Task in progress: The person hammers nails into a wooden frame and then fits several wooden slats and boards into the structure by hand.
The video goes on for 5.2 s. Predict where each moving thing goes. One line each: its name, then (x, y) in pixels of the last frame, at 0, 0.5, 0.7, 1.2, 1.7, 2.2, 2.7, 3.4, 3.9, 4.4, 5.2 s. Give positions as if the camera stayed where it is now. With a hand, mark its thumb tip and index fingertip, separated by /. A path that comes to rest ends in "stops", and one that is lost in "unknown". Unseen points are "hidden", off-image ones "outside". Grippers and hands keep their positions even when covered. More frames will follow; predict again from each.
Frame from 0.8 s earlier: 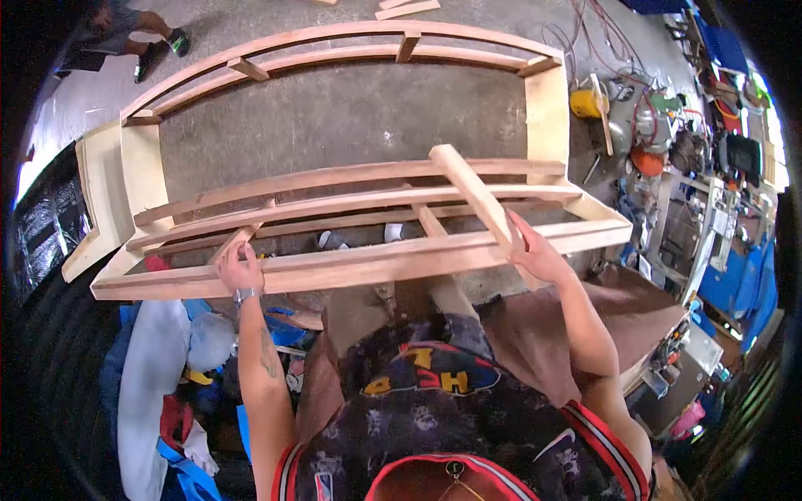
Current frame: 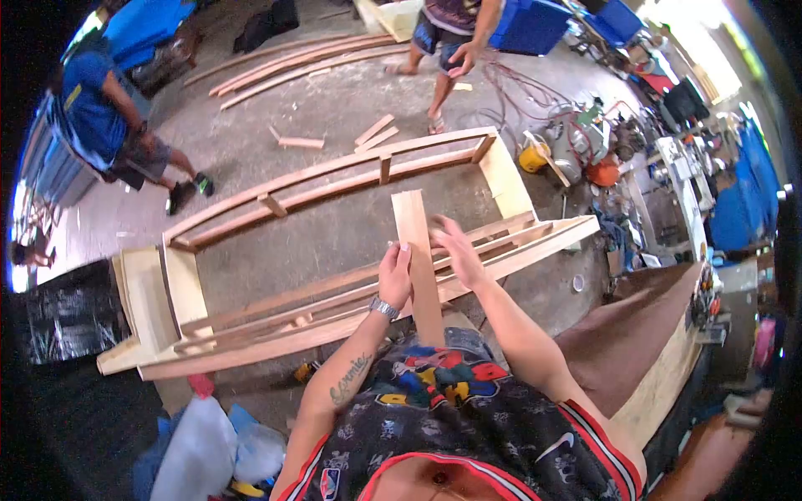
short flat wooden slat: (419, 266) (425, 223) (434, 210) (441, 208) (506, 98) (506, 98) hidden hidden hidden hidden hidden
left hand: (405, 244)/(413, 244) (424, 201)/(427, 200) (440, 184)/(439, 182) (459, 172)/(453, 173) (432, 246)/(415, 242) (391, 343)/(379, 345) (326, 387)/(331, 386) (222, 346)/(244, 352) (224, 348)/(250, 359) (220, 341)/(243, 352) (221, 336)/(227, 351)
right hand: (432, 243)/(434, 224) (440, 181)/(428, 175) (447, 165)/(438, 160) (461, 154)/(449, 149) (494, 209)/(493, 213) (461, 240)/(461, 237) (406, 283)/(415, 283) (400, 265)/(412, 268) (407, 265)/(416, 265) stops

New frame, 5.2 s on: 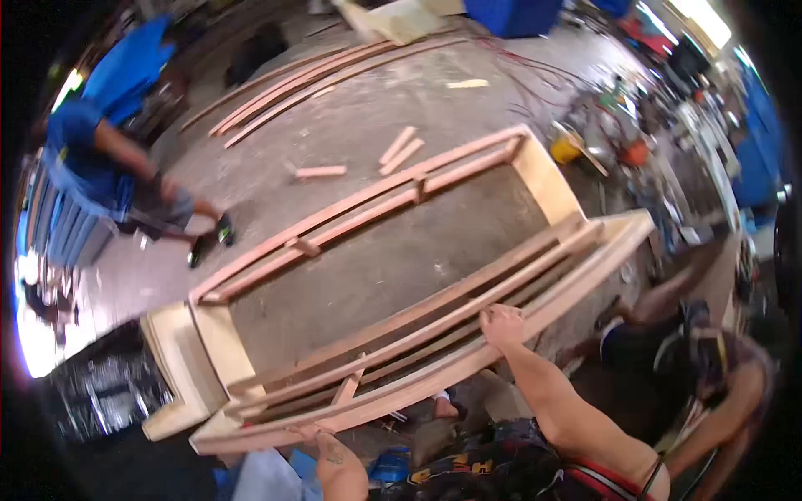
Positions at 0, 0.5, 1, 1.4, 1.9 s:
left hand: (284, 423)/(292, 431) (463, 362)/(442, 355) (536, 310)/(522, 317) (530, 305)/(513, 315) (621, 215)/(610, 219)
right hand: (487, 315)/(491, 310) (553, 329)/(552, 316) (651, 341)/(649, 340) (655, 317)/(652, 316) (673, 264)/(670, 267)

